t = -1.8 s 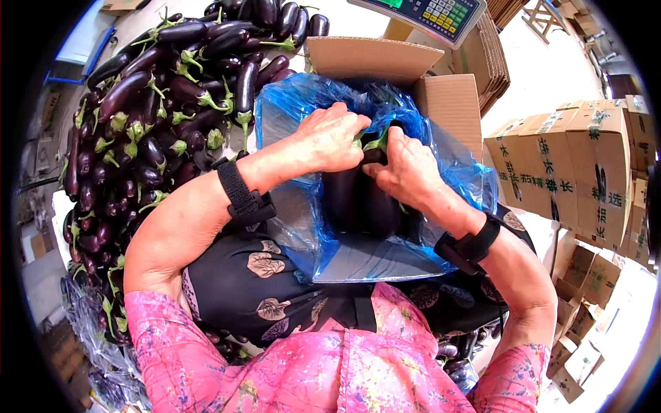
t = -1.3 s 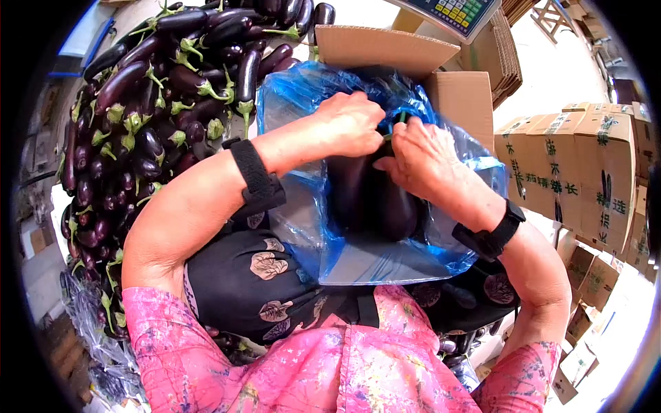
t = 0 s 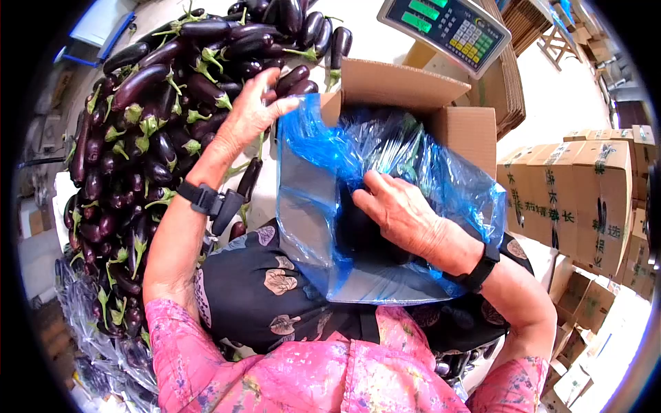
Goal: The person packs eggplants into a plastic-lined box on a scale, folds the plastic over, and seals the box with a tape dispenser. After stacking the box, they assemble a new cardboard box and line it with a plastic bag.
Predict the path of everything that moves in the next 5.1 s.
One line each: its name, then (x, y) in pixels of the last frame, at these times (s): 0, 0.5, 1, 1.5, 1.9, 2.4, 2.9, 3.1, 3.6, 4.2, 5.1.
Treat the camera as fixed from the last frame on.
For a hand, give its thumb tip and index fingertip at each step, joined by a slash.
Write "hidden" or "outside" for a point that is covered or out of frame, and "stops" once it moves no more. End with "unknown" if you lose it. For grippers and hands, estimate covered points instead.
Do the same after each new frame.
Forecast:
blue plastic liner bag: (384, 198) (380, 198) (408, 222) (433, 247) (410, 223) (416, 249) (440, 212) (438, 204) (429, 188) (407, 197) (401, 171)
left hand: (298, 102)/(288, 77) (270, 124)/(274, 125) (386, 228)/(403, 177) (441, 272)/(446, 248) (345, 265)/(348, 247) (334, 357)/(316, 341) (428, 259)/(435, 211) (423, 224)/(438, 185) (459, 171)/(459, 165) (400, 175)/(440, 142) (440, 197)/(446, 190)
right hand: (371, 211)/(369, 206) (386, 208)/(369, 197) (465, 223)/(475, 191) (472, 246)/(480, 219) (457, 277)/(466, 273) (460, 300)/(453, 308) (459, 273)/(466, 224) (464, 234)/(455, 230) (456, 259)/(467, 234) (418, 229)/(405, 214) (424, 151)/(418, 144)

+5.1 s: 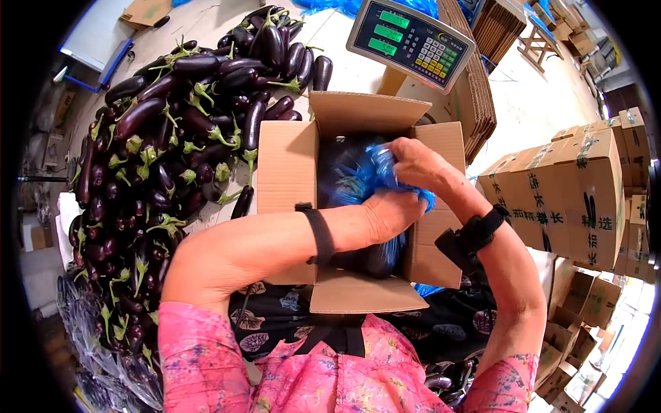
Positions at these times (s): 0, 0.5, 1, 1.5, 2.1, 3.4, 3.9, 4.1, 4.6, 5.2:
blue plastic liner bag: (370, 191) (363, 197) (371, 221) (374, 208) (365, 203) (335, 230) (335, 230) (335, 230) (335, 230) hidden
left hand: (409, 212)/(416, 205) (368, 283)/(378, 277) (391, 191)/(399, 190) (384, 193)/(387, 183) (368, 106)/(391, 75) (348, 243)/(370, 176) (341, 195)/(351, 150) (285, 151)/(284, 128) (367, 159)/(354, 106) (366, 158)/(376, 126)
right hand: (390, 170)/(384, 164) (376, 237)/(372, 231) (396, 238)/(396, 231) (402, 196)/(403, 193) (389, 202)/(382, 175) (433, 202)/(461, 177) (352, 276)/(374, 221) (363, 260)/(373, 222) (357, 243)/(365, 211) (359, 243)/(375, 200)

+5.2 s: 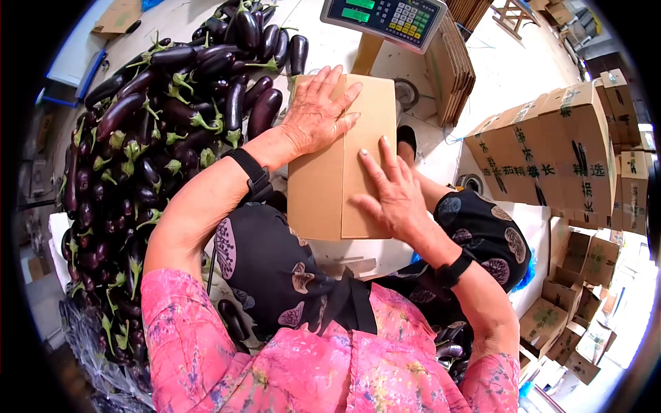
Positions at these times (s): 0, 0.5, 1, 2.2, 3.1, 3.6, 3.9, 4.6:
brown cardboard box: (342, 158) (345, 158) (350, 156) (356, 153) (354, 160) stops
yellow tape dispenser: hidden (457, 201) (457, 201) (457, 174) (474, 102) (419, 105) (400, 105) (392, 109)
left hand: (352, 115)/(359, 83) (351, 113)/(357, 84) (361, 104)/(373, 72) (376, 97)/(394, 65) (397, 87)/(393, 105) (361, 47)/(372, 86) (336, 76)/(339, 96) (311, 81)/(336, 90)
right hand: (354, 200)/(365, 154) (477, 173)/(477, 158) (473, 199)/(480, 194) (453, 189)/(457, 183) (460, 162)/(446, 72) (400, 135)/(431, 78) (382, 136)/(409, 78) (379, 144)/(389, 74)

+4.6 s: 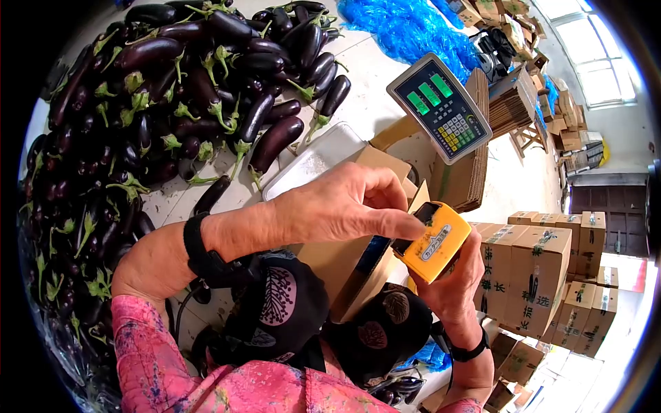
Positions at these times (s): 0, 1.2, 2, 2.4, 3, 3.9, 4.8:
brown cardboard box: (362, 246) (362, 246) (362, 246) (362, 246) (362, 246) (370, 230) (371, 234)
yellow tape dispenser: (431, 242) (392, 235) (381, 231) (385, 236) (381, 234) (388, 234) (417, 266)
left hand: (416, 226)/(407, 215) (279, 160)/(277, 170) (287, 168)/(280, 173) (272, 153)/(265, 161) (310, 190)/(304, 192) (403, 197)/(407, 162) (402, 186)/(399, 175)
right hand: (405, 260)/(448, 220) (397, 263)/(414, 228) (394, 255)/(406, 227) (399, 262)/(409, 227) (393, 259)/(404, 229) (404, 256)/(408, 230) (422, 280)/(432, 259)

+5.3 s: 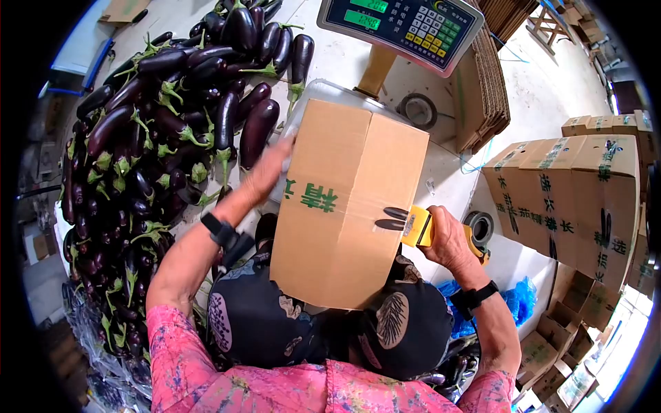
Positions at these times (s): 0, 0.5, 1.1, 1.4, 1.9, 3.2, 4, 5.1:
brown cardboard box: (349, 202) (361, 190) (315, 172) (319, 171) (317, 172) (310, 165) (300, 165) (352, 185)
yellow tape dispenser: (419, 227) (424, 215) (287, 161) (394, 201) (392, 200) (375, 195) (388, 205) (491, 186)
left hand: (297, 139)/(307, 131) (306, 156)/(327, 169) (269, 128)/(270, 114) (269, 128)/(272, 119) (268, 128)/(285, 138) (265, 118)/(274, 105) (257, 115)/(265, 119) (370, 210)/(373, 131)
right hand: (420, 235)/(428, 213) (443, 236)/(455, 210) (323, 176)/(322, 145) (403, 228)/(425, 196) (390, 215)/(400, 189) (385, 222)/(412, 193) (397, 219)/(410, 207) (501, 172)/(488, 169)

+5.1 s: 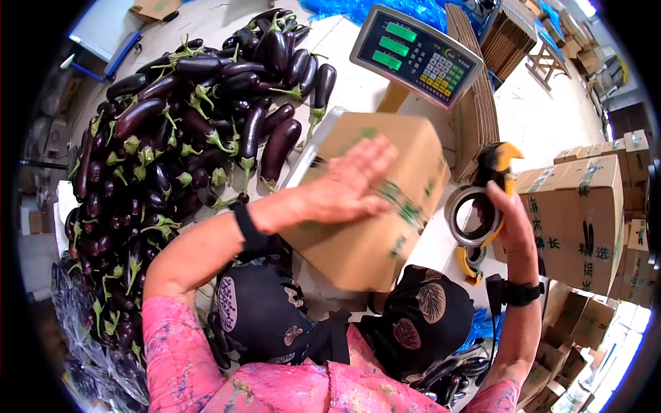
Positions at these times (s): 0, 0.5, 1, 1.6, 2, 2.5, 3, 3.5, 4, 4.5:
brown cardboard box: (367, 198) (381, 220) (355, 217) (357, 199) stops
yellow tape dispenser: (482, 198) (428, 177) (385, 161) (454, 224) (404, 185) (352, 163) (334, 173) (326, 178) (317, 174) (318, 176)
left hand: (387, 211)/(392, 150) (281, 201)/(290, 218) (279, 211)/(300, 217) (298, 130)/(306, 131) (308, 127)/(308, 110) (282, 133)/(303, 140) (248, 139)/(255, 145) (218, 149)/(222, 157) (252, 159)/(256, 164) (293, 179)/(293, 174)
right hand: (490, 185)/(480, 186) (426, 160)/(431, 160) (380, 144)/(385, 146) (460, 210)/(448, 201) (382, 223)/(415, 174) (341, 206)/(365, 158) (337, 207)/(360, 170) (331, 208)/(346, 172) (323, 196)/(336, 163) (323, 201)/(332, 164)

